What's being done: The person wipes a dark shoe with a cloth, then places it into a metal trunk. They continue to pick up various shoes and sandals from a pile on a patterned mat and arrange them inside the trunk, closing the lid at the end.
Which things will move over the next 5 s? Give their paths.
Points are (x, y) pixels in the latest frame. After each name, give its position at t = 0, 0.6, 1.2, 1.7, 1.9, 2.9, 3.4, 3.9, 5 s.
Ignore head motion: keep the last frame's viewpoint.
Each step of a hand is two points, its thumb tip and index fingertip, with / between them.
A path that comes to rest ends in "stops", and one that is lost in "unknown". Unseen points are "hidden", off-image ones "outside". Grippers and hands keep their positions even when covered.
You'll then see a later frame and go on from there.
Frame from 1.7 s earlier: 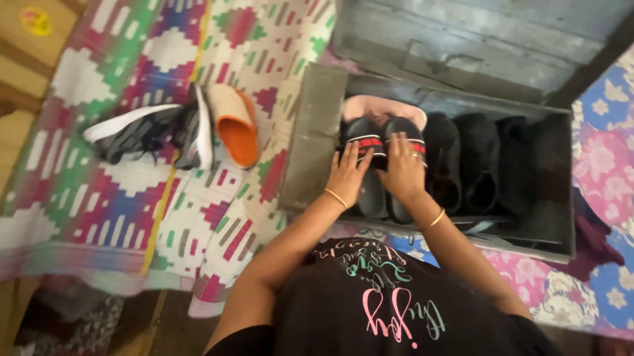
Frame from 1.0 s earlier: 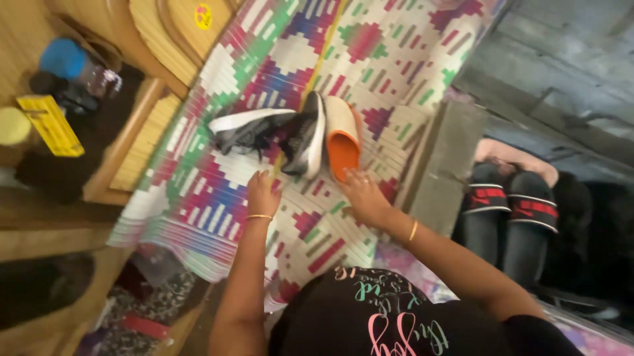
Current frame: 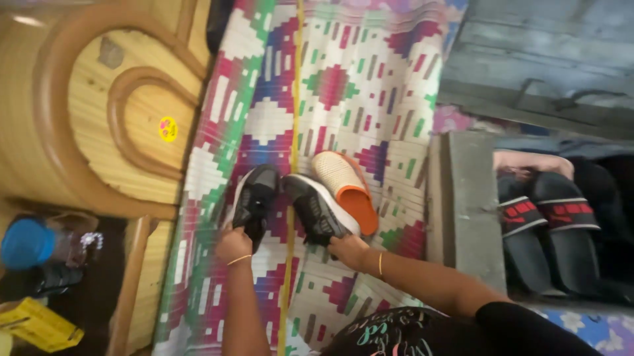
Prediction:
black and grey sneaker with white sole: (255, 203) (298, 226) (630, 202) outside outside (569, 189) (570, 186) (593, 153) (619, 158)
black and grey sneaker with white sole: (317, 210) (405, 238) outside outside outside (622, 196) (626, 202) outside (612, 204)
left hand: (244, 229)/(237, 221) (271, 263)/(273, 256) (526, 229)/(528, 218) (585, 223)/(581, 216) (624, 215)/(624, 173) (582, 208)/(563, 186) (538, 206)/(542, 169) (546, 142)/(558, 135) (540, 234)/(555, 174)
right hand: (339, 255)/(333, 252) (391, 291)/(395, 264) outside outside outside (587, 209)/(596, 194) (625, 236)/outside outside (620, 182)/(631, 162)

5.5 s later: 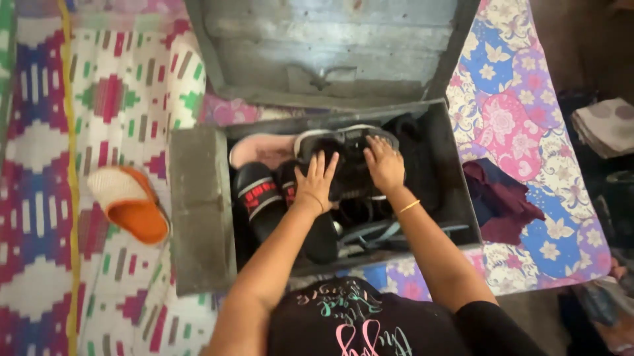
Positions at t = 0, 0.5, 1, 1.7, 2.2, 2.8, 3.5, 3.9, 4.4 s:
orange and cream clog: (129, 204) (129, 204) (129, 204) (159, 194) (139, 152) (390, 193) (446, 167) stops
left hand: (336, 206)/(335, 153) (313, 226)/(296, 185) (211, 207)/(187, 184) (155, 199)/(139, 187) (147, 171)/(113, 150) (354, 232)/(358, 185) (364, 193)/(381, 167) (366, 193)/(385, 164) (369, 203)/(388, 170)
right hand: (366, 151)/(370, 137) (330, 175)/(332, 155) (220, 212)/(210, 194) (193, 216)/(192, 206) (214, 208)/(222, 188) (403, 203)/(419, 194) (429, 173)/(442, 152) (423, 174)/(438, 155) (400, 202)/(424, 169)

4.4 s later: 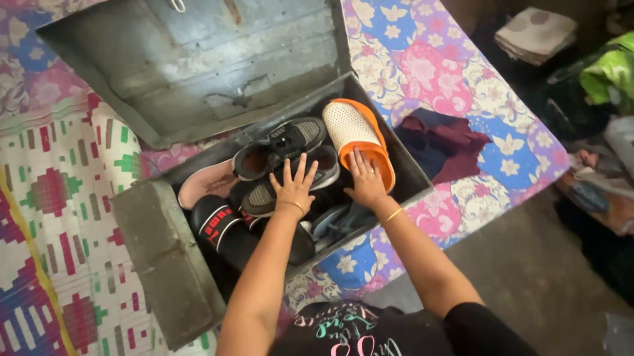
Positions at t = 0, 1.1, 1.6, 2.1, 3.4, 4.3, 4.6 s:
black and grey sneaker with white sole: (290, 183) (278, 178) (271, 180) (266, 169) hidden hidden hidden
orange and cream clog: (359, 144) (328, 154) (328, 154) (328, 154) hidden hidden hidden
metal trunk with hinged lid: (208, 64) (208, 64) (208, 64) (208, 64) (249, 190) (253, 185) (254, 188)
left hand: (314, 202)/(317, 165) (283, 227)/(283, 223) (273, 200)/(249, 164) (235, 137)/(218, 117) (225, 266)/(202, 251) (125, 257)/(129, 273) (122, 270)/(123, 292)
right hand: (345, 190)/(352, 151) (322, 217)/(327, 206) (256, 186)/(249, 162) (210, 47)/(219, 41) (294, 270)/(302, 280) (385, 131)/(397, 143) (391, 126)/(399, 132)

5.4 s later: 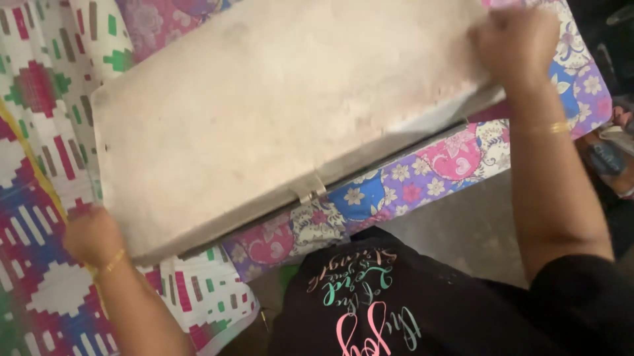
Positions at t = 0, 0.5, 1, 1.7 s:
metal trunk with hinged lid: (292, 114) (289, 124) (290, 119) (308, 118)
left hand: (94, 211)/(96, 226) (160, 220)/(144, 221) (141, 209)/(151, 202) (153, 188)/(138, 206)
right hand: (481, 30)/(492, 28) (454, 113)/(454, 110) (322, 202)/(329, 182) (344, 185)/(348, 205)

